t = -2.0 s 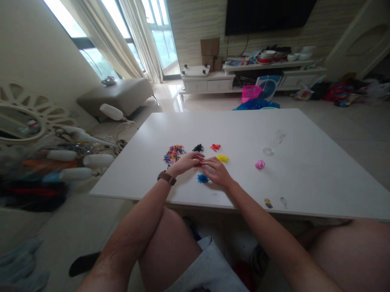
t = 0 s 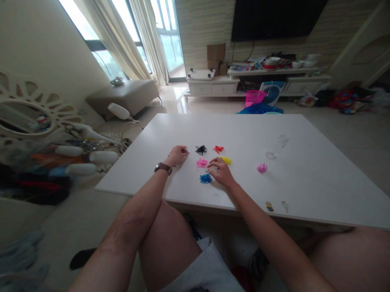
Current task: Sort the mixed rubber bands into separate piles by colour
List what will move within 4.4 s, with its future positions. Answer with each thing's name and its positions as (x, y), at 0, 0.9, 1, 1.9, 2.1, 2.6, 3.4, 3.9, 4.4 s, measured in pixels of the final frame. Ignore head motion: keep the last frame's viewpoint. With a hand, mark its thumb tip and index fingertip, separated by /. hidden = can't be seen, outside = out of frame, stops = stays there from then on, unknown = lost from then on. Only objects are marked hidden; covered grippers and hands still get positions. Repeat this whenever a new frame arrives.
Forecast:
left hand: (187, 155)/(186, 156) (207, 164)/(205, 164) (207, 164)/(206, 163) (207, 164)/(206, 164) (206, 163)/(206, 164) (206, 163)/(205, 165) (195, 155)/(197, 153) (182, 155)/(184, 153) (185, 155)/(187, 153)
right hand: (208, 169)/(207, 169) (207, 170)/(204, 168) (207, 170)/(204, 168) (208, 169)/(205, 168) (210, 168)/(207, 166) (209, 169)/(206, 168) (228, 160)/(225, 159) stops

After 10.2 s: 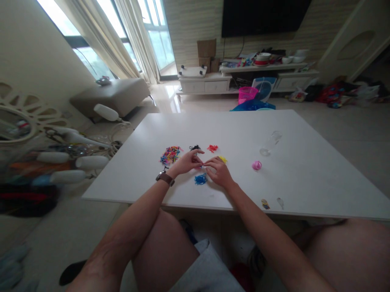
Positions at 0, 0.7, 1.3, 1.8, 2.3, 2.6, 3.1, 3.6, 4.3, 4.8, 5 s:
red rubber band: (204, 165) (211, 149) hidden hidden hidden hidden hidden hidden hidden hidden hidden
black rubber band: hidden hidden (205, 162) (205, 162) (205, 162) (205, 162) (205, 162) (205, 162) (210, 174) stops
left hand: (204, 166)/(205, 155) (201, 162)/(200, 153) (205, 164)/(203, 155) (205, 164)/(204, 157) (204, 163)/(204, 157) (204, 165)/(206, 161) (205, 164)/(205, 159) (204, 164)/(202, 158) (207, 175)/(207, 171) (208, 175)/(211, 177) (209, 173)/(209, 175)
right hand: (206, 168)/(202, 167) (214, 152)/(212, 150) (206, 164)/(204, 165) (207, 164)/(205, 166) (207, 165)/(204, 165) (207, 165)/(204, 166) (208, 164)/(207, 165) (210, 163)/(209, 165) (213, 162)/(212, 164) stops

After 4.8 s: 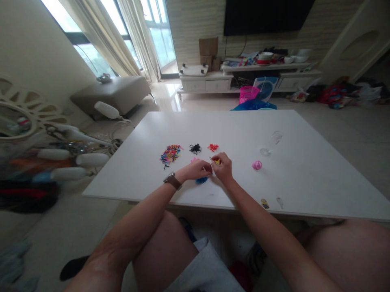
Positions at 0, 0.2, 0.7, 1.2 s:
black rubber band: (211, 173) (210, 173) (204, 157) hidden
left hand: (208, 175)/(211, 177) (208, 172)/(209, 174) (205, 157)/(204, 157) (191, 149)/(190, 148)

